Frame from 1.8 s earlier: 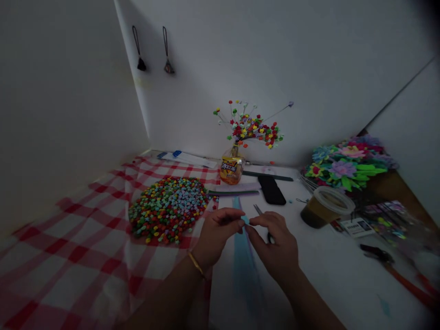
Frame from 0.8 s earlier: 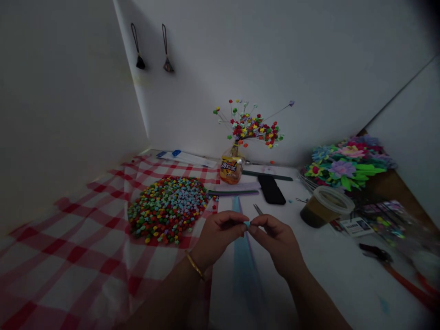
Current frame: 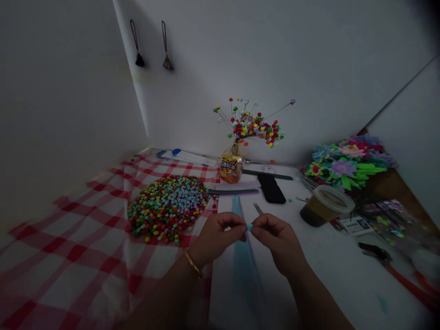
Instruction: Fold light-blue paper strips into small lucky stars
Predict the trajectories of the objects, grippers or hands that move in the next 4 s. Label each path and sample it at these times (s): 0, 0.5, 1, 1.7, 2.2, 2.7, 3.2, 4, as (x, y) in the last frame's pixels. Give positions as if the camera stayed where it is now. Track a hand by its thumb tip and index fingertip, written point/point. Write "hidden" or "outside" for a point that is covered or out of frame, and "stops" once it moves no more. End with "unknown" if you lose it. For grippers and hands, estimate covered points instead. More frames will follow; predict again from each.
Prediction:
right hand: (252, 228)/(255, 231) (247, 233)/(246, 218) (250, 232)/(248, 225) (247, 232)/(248, 225) (249, 233)/(250, 228) (250, 226)/(249, 225) (251, 226)/(249, 223) (253, 226)/(253, 228)

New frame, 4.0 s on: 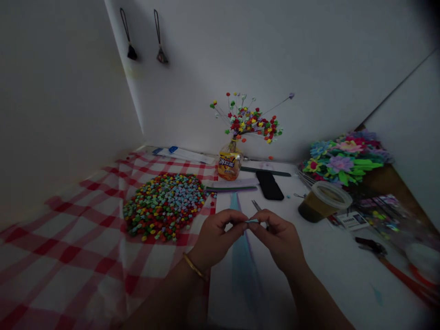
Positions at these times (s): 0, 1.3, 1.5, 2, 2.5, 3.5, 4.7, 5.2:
left hand: (247, 224)/(248, 221) (252, 232)/(253, 223) (251, 230)/(255, 223) (251, 232)/(256, 222) stops

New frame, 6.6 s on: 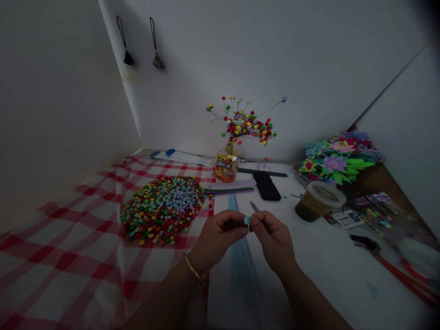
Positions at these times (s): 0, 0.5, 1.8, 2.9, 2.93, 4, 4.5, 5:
left hand: (251, 231)/(247, 222) (243, 226)/(241, 224) (243, 224)/(241, 223) (242, 220)/(242, 220) (241, 221)/(242, 219) (243, 230)/(245, 224) (245, 229)/(244, 227) (245, 233)/(250, 224)
right hand: (252, 217)/(251, 226) (249, 223)/(249, 229) (248, 224)/(248, 231) (245, 224)/(243, 221) (245, 223)/(243, 222) (247, 227)/(247, 232) stops

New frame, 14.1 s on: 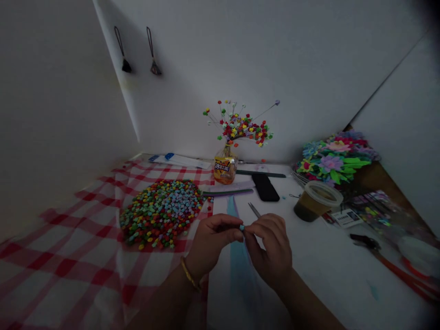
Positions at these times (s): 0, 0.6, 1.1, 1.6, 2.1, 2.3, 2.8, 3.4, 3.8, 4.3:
left hand: (244, 233)/(240, 222) (246, 237)/(245, 229) (241, 233)/(239, 225) (246, 238)/(245, 227) (243, 234)/(243, 228) (241, 232)/(245, 227) (240, 226)/(241, 223) (243, 230)/(241, 231) (237, 225)/(240, 222) (241, 230)/(240, 225)
right hand: (248, 230)/(246, 234) (248, 231)/(246, 236) (251, 230)/(248, 233) (249, 232)/(247, 239) (249, 229)/(246, 232) (247, 231)/(244, 234) (248, 226)/(244, 224) (247, 231)/(244, 234) (245, 228)/(242, 229) (248, 229)/(244, 233)

